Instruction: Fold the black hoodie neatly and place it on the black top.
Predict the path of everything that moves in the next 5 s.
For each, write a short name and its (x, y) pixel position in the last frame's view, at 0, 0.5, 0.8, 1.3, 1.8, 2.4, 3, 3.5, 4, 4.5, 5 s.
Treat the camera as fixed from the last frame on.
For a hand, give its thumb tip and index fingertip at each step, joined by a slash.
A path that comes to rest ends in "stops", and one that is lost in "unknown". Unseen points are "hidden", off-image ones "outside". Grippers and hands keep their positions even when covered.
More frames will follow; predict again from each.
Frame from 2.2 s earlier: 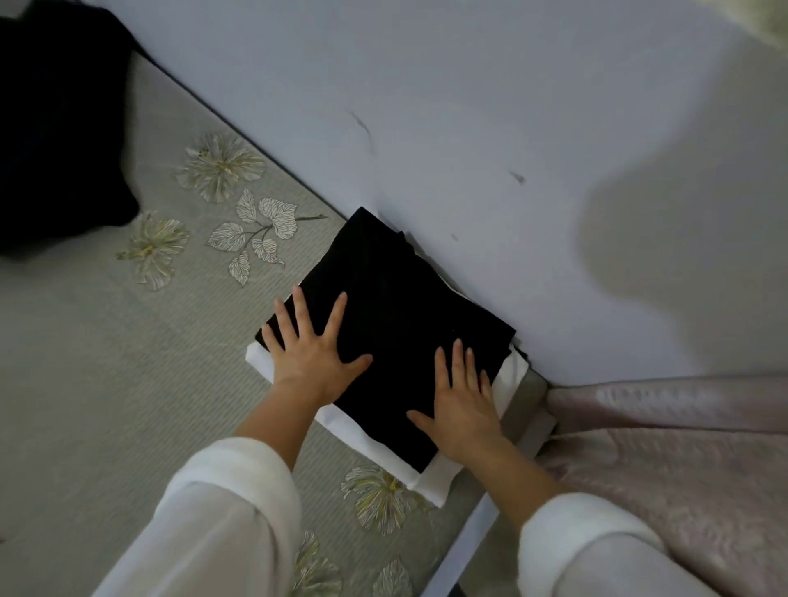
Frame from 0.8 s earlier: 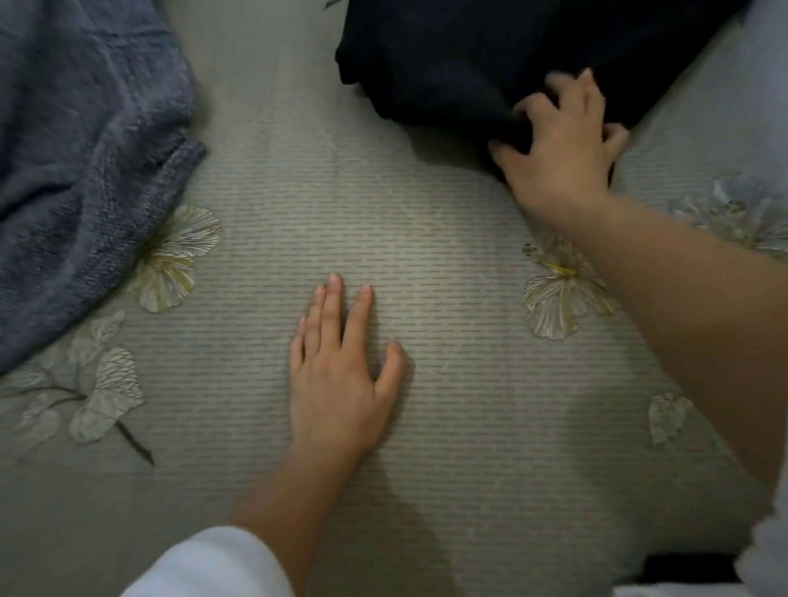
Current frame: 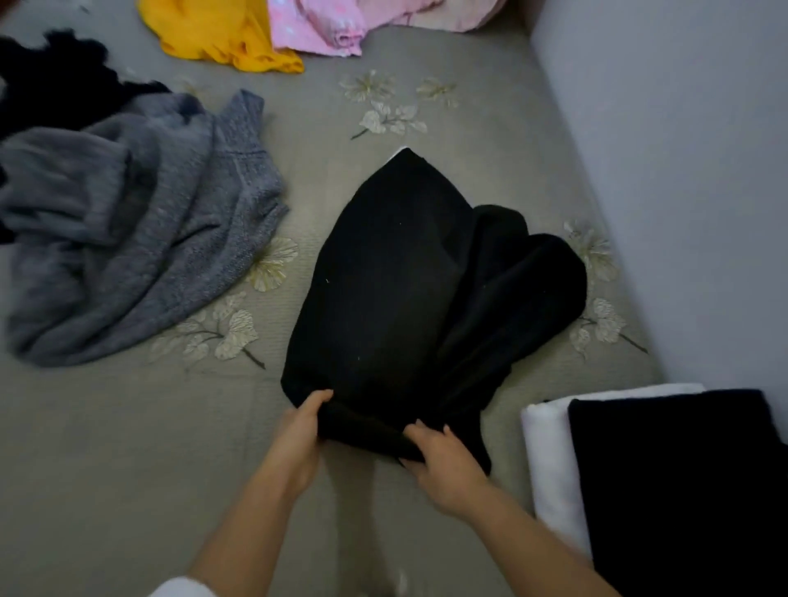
black hoodie with cream hood: (412, 314) outside hidden hidden hidden hidden outside outside hidden outside outside
left hand: (336, 390)/(338, 387) outside unknown
right hand: (397, 453)/(396, 446) outside unknown

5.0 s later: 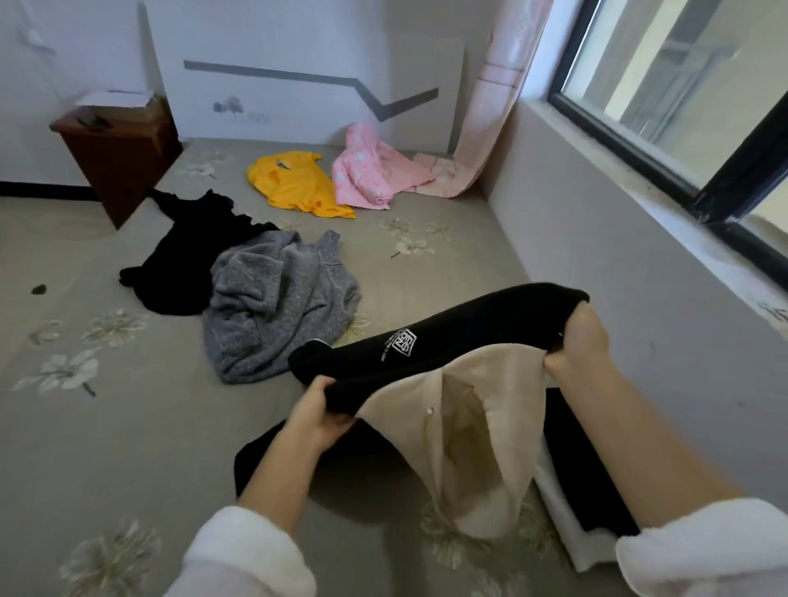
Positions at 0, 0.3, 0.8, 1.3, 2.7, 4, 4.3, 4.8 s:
black hoodie with cream hood: (412, 375) (382, 344) (373, 266) (368, 345) (353, 433) (359, 411) (359, 455) (357, 444)
left hand: (341, 379)/(345, 381) (251, 241)/(256, 250) (236, 120)/(248, 133) (256, 370)/(256, 383) (317, 590)/outside (317, 551)/(338, 516) (338, 578)/(339, 572) (332, 461)/(324, 442)
right hand: (549, 302)/(545, 299) (595, 261)/(585, 265) (554, 189)/(553, 180) (528, 370)/(530, 363) (431, 575)/(424, 589) (411, 552)/(411, 542) (406, 547)/(416, 551) (406, 458)/(411, 450)

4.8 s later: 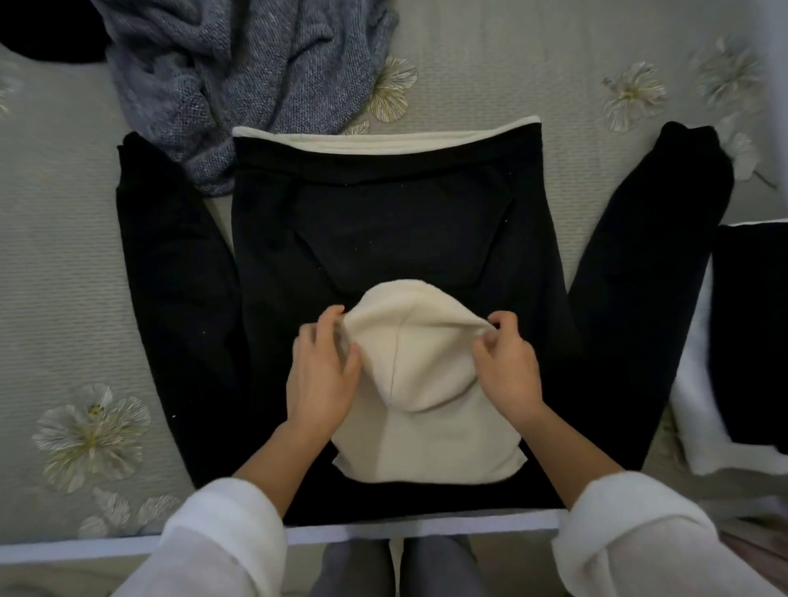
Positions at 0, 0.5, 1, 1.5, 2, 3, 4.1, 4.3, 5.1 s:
black hoodie with cream hood: (396, 314) (398, 308) (398, 308) (417, 318) (443, 337) (401, 312) (397, 314) (397, 314) (391, 325)
left hand: (357, 340)/(344, 309) (402, 341)/(383, 296) (460, 360)/(455, 309) (572, 455)/(563, 404) (573, 471)/(568, 425) (440, 307)/(429, 323) (420, 267)/(394, 216) (450, 352)/(440, 307) (166, 409)/(181, 407)
right hand: (475, 334)/(483, 320) (434, 341)/(437, 300) (586, 332)/(604, 300) (675, 326)/(666, 313) (668, 291)/(669, 250) (491, 393)/(511, 334) (480, 410)/(503, 328) (478, 417)/(503, 346) (263, 465)/(261, 396)

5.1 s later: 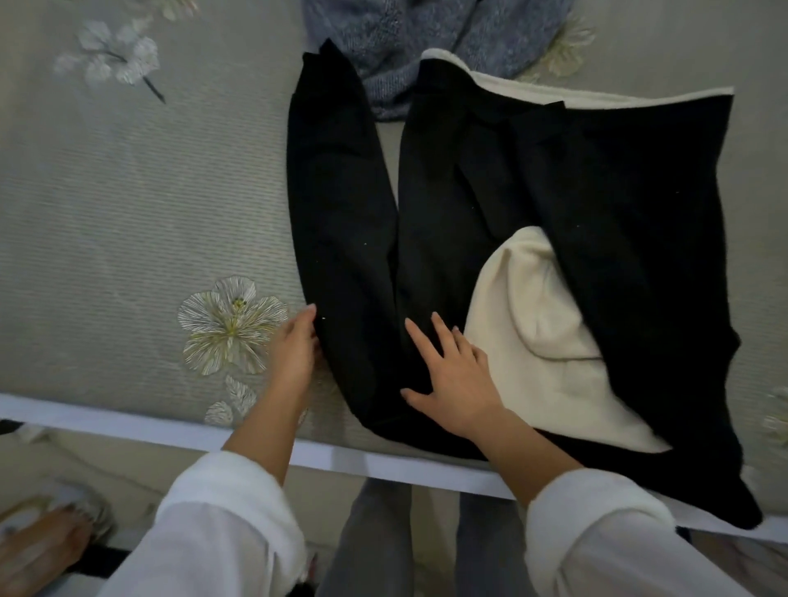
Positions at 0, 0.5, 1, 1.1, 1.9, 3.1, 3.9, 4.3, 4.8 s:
black hoodie with cream hood: (548, 271) (545, 282) (539, 282) (536, 285) (552, 274) (553, 277) (553, 277) (571, 312) (620, 443)
left hand: (317, 310)/(326, 313) (261, 387)/(257, 367) (218, 296)/(221, 284) (212, 298)/(197, 284) (436, 387)/(461, 324) (458, 360)/(435, 318) (445, 452)/(489, 405) (460, 447)/(492, 422) (478, 493)/(488, 482)
right hand: (401, 384)/(411, 314) (394, 414)/(401, 337) (391, 424)/(386, 367) (390, 413)/(387, 363) (534, 277)/(537, 278) (527, 283)/(544, 239) (628, 481)/(659, 423) (706, 487)/(672, 452) outside

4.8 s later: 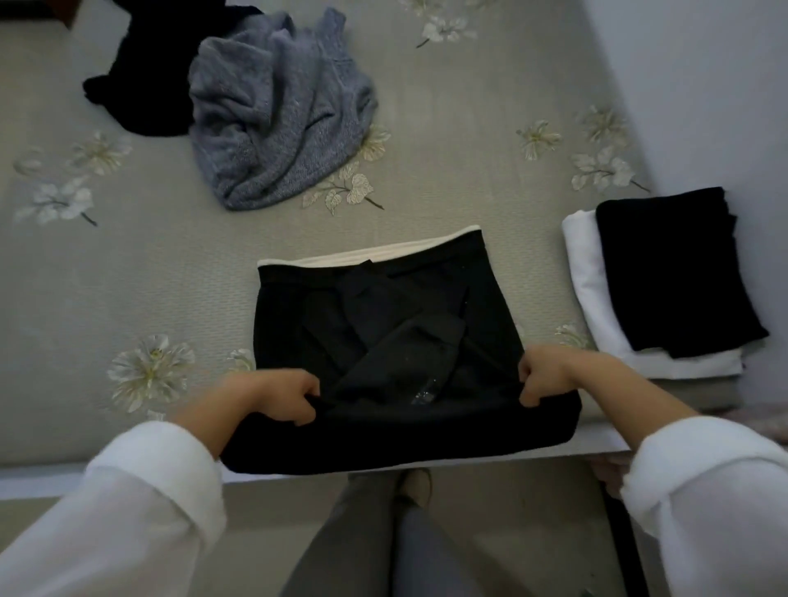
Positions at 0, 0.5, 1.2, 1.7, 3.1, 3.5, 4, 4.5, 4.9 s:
black hoodie with cream hood: (388, 363) (383, 310) (381, 293) (381, 293) (477, 304) (655, 256) (704, 261) (654, 277) (654, 277)
left hand: (304, 420)/(312, 413) (291, 280)/(288, 270) (353, 295)/(343, 272) (337, 282)/(322, 255) (396, 253)/(396, 256) (591, 135)/(583, 149) (715, 106)/(719, 88) (678, 249)/(671, 206) (662, 282)/(667, 233)
right hand: (527, 405)/(530, 396) (470, 249)/(476, 231) (420, 285)/(422, 258) (437, 265)/(431, 237) (589, 329)/(594, 321) (752, 336)/(767, 320) (752, 350)/(764, 358) (689, 334)/(745, 332) (687, 346)/(735, 336)

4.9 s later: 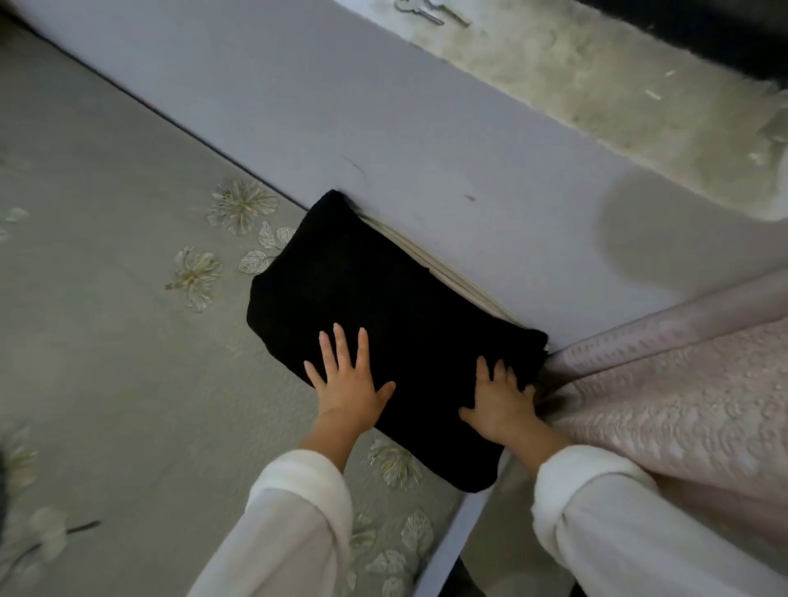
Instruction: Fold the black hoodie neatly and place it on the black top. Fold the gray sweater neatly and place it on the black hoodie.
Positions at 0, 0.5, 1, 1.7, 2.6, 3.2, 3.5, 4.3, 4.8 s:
left hand: (392, 376)/(359, 325) (265, 548)/(229, 523) outside outside outside outside outside outside outside
right hand: (456, 404)/(480, 350) (344, 489)/(356, 432) outside outside outside outside outside outside unknown

